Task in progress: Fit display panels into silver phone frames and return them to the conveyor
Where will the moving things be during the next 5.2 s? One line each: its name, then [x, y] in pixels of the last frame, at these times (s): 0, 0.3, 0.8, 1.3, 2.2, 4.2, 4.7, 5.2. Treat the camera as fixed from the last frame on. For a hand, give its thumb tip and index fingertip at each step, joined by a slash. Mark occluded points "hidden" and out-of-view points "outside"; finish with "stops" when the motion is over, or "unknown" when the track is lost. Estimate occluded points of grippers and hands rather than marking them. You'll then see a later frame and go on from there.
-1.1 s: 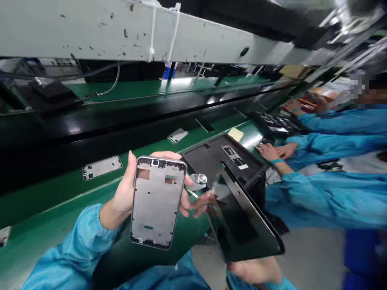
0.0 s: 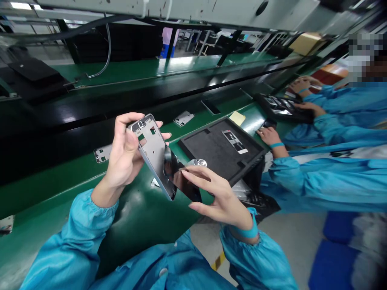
silver phone frame: [154, 155] [165, 160] [159, 160] [165, 183] [170, 196] [192, 113] [199, 109] [199, 109]
black display panel: [181, 176] [177, 156] [160, 150] [165, 182] [170, 196] [192, 113] [199, 109] [199, 109]
silver phone frame: [183, 118] [183, 118] [183, 118] [183, 118] [183, 118] [183, 118] [183, 118] [255, 87]
black display panel: [235, 142] [235, 142] [235, 142] [235, 142] [235, 142] [234, 135] [233, 136] [235, 133]
left hand: [132, 126]/[141, 120] [160, 136]/[153, 128] [161, 135]/[154, 128] [163, 138]/[181, 153] [200, 177]/[199, 158] [189, 93]/[182, 93] [209, 109]/[197, 100] [230, 87]/[222, 86]
right hand: [187, 205]/[179, 172] [176, 187]/[175, 147] [153, 181]/[156, 146] [191, 146]/[158, 151] [194, 162]/[169, 172] [234, 140]/[235, 139] [233, 142]/[241, 141] [233, 138]/[244, 139]

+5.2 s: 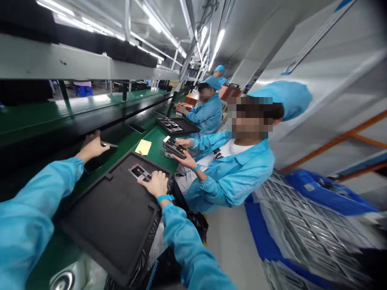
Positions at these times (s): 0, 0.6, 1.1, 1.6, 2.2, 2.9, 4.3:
silver phone frame: [104, 145] outside outside [58, 269] outside outside outside
black display panel: [140, 173] [121, 198] outside outside hidden outside outside
right hand: [140, 180]/[152, 176] [112, 208]/[118, 205] unknown

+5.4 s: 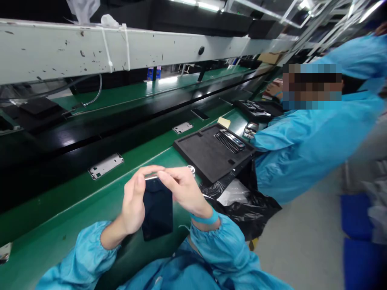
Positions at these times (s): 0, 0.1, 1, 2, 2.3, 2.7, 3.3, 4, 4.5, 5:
silver phone frame: [157, 208] [155, 198] [132, 174] [173, 128] [178, 125] stops
black display panel: [157, 208] [155, 198] [132, 174] [173, 128] [178, 125] stops
silver phone frame: [182, 127] [182, 127] [182, 127] [182, 127] [182, 127] [182, 127] [179, 117] [151, 143] [137, 166] [142, 194]
black display panel: hidden hidden hidden [227, 136] [226, 133] [224, 135] [217, 138] [214, 147] [211, 156] [218, 154]
stack of display panels: [229, 141] [229, 141] [229, 141] [229, 141] [229, 141] [234, 148] [230, 147] [208, 156] [202, 158] [202, 158]
left hand: [143, 167]/[161, 168] [133, 159]/[153, 158] [106, 148]/[115, 142] [154, 117]/[149, 119] [171, 120]/[163, 115] [199, 128]/[191, 116] [191, 117]/[182, 103] [163, 133]/[145, 119] [125, 135]/[148, 131] [105, 173]/[129, 163]
right hand: [158, 168]/[169, 189] [159, 168]/[160, 185] [140, 208]/[145, 216] [227, 142]/[232, 143] [221, 140]/[227, 142] [222, 145]/[229, 138] [219, 143]/[222, 140] [203, 159]/[204, 165] [207, 151]/[209, 148] [224, 132]/[222, 139]

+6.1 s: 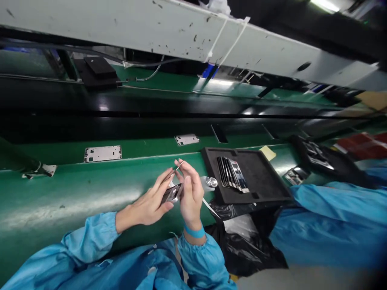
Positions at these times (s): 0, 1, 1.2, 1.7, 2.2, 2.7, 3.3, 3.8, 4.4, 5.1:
silver phone frame: [172, 193] [146, 182] [146, 189] [138, 162] [130, 154] [136, 157] [136, 159] [144, 167] [140, 160] [159, 186]
black display panel: [177, 171] [167, 147] [172, 156] [189, 164] [168, 177] [164, 168] [161, 168] [158, 170] [141, 160] [159, 185]
left hand: [173, 200]/[177, 172] [133, 142]/[168, 146] [135, 144]/[175, 151] [113, 136]/[145, 127] [110, 130]/[129, 119] [124, 140]/[135, 127] [131, 143]/[137, 131] [147, 152]/[145, 138] [132, 137]/[142, 132] [149, 152]/[166, 157]

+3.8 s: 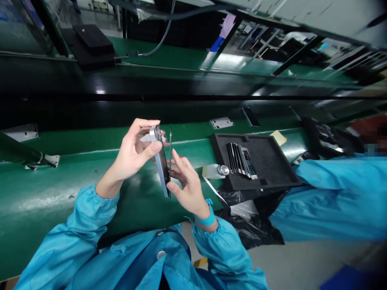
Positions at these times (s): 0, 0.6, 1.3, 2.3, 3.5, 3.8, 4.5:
silver phone frame: [161, 161] [153, 152] [177, 181] [141, 155] [217, 113] [224, 109] [234, 109]
black display panel: [170, 161] [154, 152] [177, 181] [141, 155] [217, 113] [224, 109] [234, 109]
silver phone frame: [221, 122] [221, 122] [221, 122] [221, 122] [221, 122] [221, 122] [328, 111]
black display panel: [249, 162] [249, 162] [249, 162] [249, 162] [242, 152] [235, 152] [234, 166]
left hand: [162, 143]/[157, 126] [143, 125]/[152, 119] [165, 143]/[180, 147] [109, 111]/[128, 115] unknown
right hand: [167, 187]/[169, 150] [149, 174]/[151, 146] [191, 152]/[175, 168] [150, 181]/[151, 199] [248, 152]/[249, 154] [239, 157]/[247, 153] [242, 174]/[246, 157]

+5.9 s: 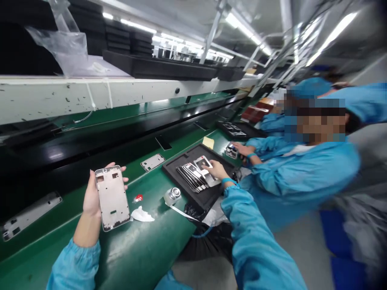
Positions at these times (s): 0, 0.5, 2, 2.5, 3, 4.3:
silver phone frame: [112, 197] [141, 217] [117, 227] [111, 252] [118, 230] [114, 205]
black display panel: [206, 169] [136, 177] [80, 186] [144, 188] [113, 224] [84, 225]
left hand: [91, 168]/[113, 163] [121, 186]/[150, 179] [57, 188]/[109, 170] [42, 204]/[99, 189] [41, 207]/[92, 184] [70, 201]/[86, 184]
right hand: [197, 161]/[209, 166] [149, 174]/[150, 176] [144, 195]/[133, 193] [177, 199]/[153, 181] [151, 256]/[143, 207] [124, 251]/[122, 207]

